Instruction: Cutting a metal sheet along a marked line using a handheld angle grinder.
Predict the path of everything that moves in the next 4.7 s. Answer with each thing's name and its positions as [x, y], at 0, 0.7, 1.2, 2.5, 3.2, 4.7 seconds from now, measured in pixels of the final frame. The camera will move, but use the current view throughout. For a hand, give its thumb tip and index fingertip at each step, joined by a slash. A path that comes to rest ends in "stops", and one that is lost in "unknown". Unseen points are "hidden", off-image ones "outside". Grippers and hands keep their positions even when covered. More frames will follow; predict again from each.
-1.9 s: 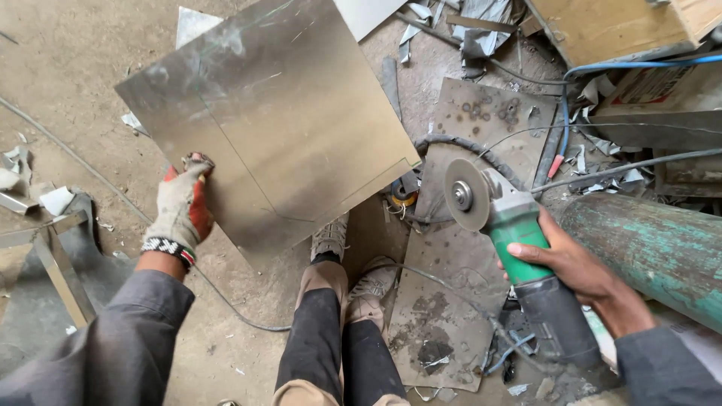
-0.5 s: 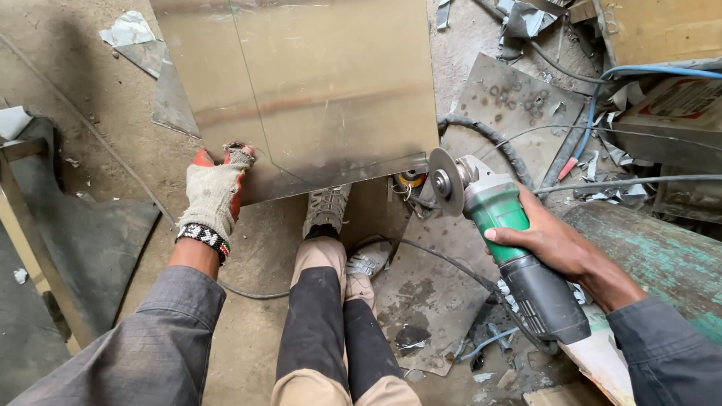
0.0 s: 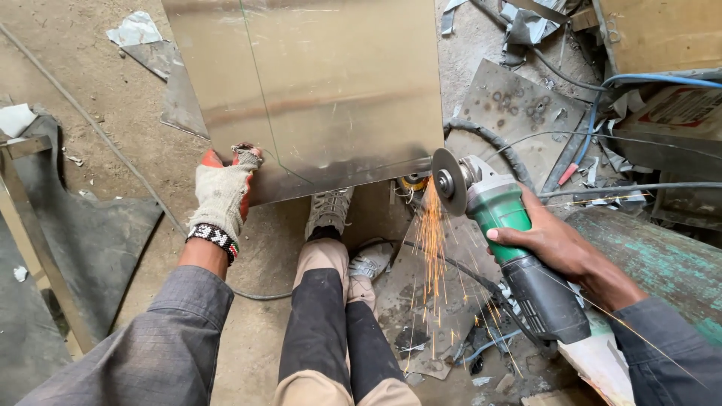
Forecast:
metal sheet with green marked lines: [310, 79] [308, 75] [314, 72] [313, 69] [313, 74] [296, 95]
green and black angle grinder: [504, 231] [499, 232] [501, 219] [492, 216] [490, 229] [539, 232]
left hand: [256, 148]/[233, 158] [255, 149]/[240, 148] [252, 150]/[240, 152] [254, 150]/[235, 157] [251, 151]/[240, 153] [205, 145]/[183, 129]
right hand: [492, 230]/[507, 179] [484, 230]/[496, 189] [480, 214]/[498, 176] [475, 215]/[495, 175] [473, 226]/[492, 188] [522, 242]/[530, 175]

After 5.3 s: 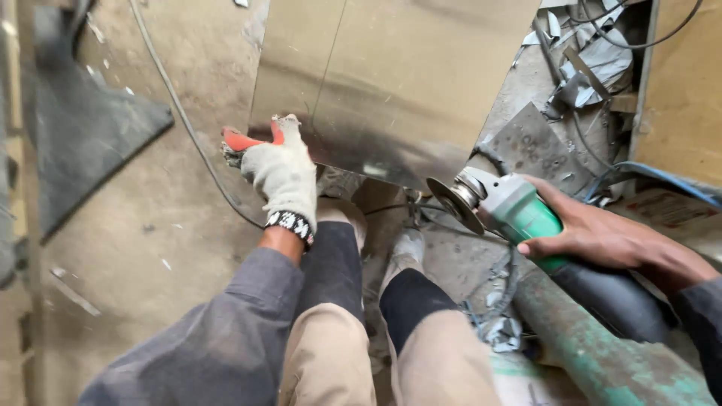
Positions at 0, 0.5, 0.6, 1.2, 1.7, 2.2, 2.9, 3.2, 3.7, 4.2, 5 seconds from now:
metal sheet with green marked lines: [384, 68] [393, 133] [401, 126] [404, 118] [406, 118] [404, 113] [395, 120] [390, 125] [389, 123] [384, 128] [371, 81]
green and black angle grinder: [537, 231] [563, 236] [566, 243] [491, 255] [487, 248] [482, 247] [471, 252] [468, 252] [473, 252] [471, 251] [512, 259]
left hand: [283, 131]/[246, 138] [330, 168]/[326, 184] [310, 164]/[301, 167] [337, 157]/[323, 149] [332, 155]/[321, 148] [333, 152]/[319, 145] [330, 156]/[323, 150] [324, 160]/[324, 153] [323, 158]/[323, 153] [327, 162]/[326, 160] [348, 149]/[332, 153]
right hand: [525, 255]/[509, 187] [556, 256]/[537, 191] [551, 259]/[533, 190] [482, 275]/[466, 203] [479, 269]/[465, 200] [473, 268]/[460, 199] [461, 271]/[451, 208] [458, 272]/[449, 207] [462, 270]/[454, 214] [461, 269]/[453, 213] [502, 283]/[497, 213]

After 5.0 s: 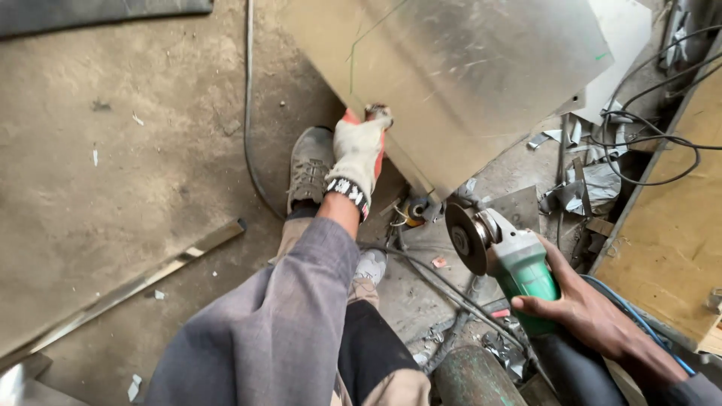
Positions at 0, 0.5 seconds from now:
green and black angle grinder: [528, 282] [576, 289]
left hand: [389, 118]/[372, 113] [371, 124]/[350, 130]
right hand: [516, 301]/[523, 234] [564, 300]/[570, 235]

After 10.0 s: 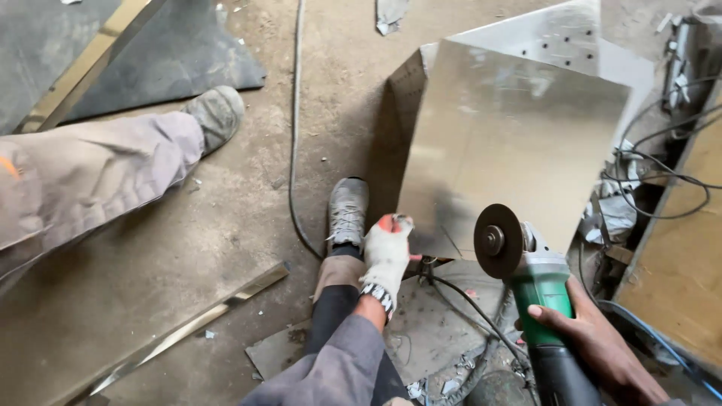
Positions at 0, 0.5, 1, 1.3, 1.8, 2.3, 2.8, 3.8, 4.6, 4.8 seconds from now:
metal sheet with green marked lines: [510, 152] [485, 168] [454, 167] stops
green and black angle grinder: [543, 304] [570, 346] [499, 313] [483, 309] [477, 304] [472, 303] [471, 299] [460, 275] [453, 257] [452, 249]
left hand: [408, 221]/[411, 223] [407, 207]/[403, 202] [385, 216]/[382, 216] [383, 223]/[381, 221] stops
right hand: [532, 306]/[534, 277] [575, 323]/[580, 282] [485, 325]/[504, 268] [470, 316]/[492, 264] [463, 314]/[478, 264] [460, 313]/[472, 264] [457, 304]/[465, 271] [446, 281]/[470, 241] [436, 262]/[457, 226] [436, 256]/[454, 227]

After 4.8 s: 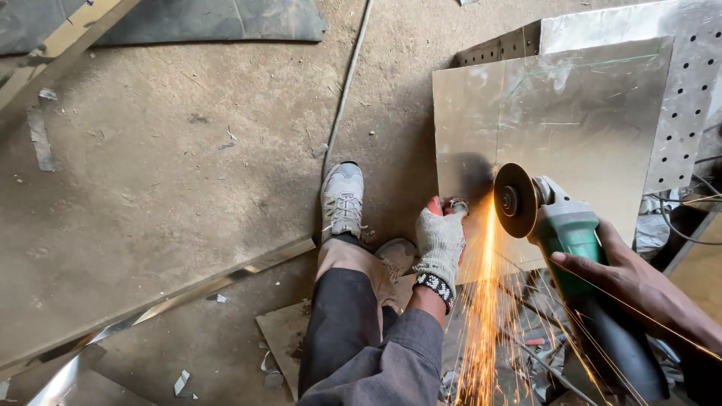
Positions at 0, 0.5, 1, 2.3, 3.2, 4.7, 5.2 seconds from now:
green and black angle grinder: [571, 248] [567, 293] [565, 280] [563, 283] [572, 278] [571, 264] [566, 256]
left hand: [459, 210]/[456, 203] [458, 208]/[460, 205] [456, 210]/[458, 205] [455, 207]/[460, 205] [459, 202]/[462, 201] [452, 186]/[447, 192] [454, 184]/[450, 187]
right hand: [560, 254]/[566, 223] [561, 303]/[573, 256] [557, 292]/[571, 245] [545, 297]/[560, 253] [560, 286]/[575, 240] [563, 274]/[569, 230] [557, 267]/[568, 223]

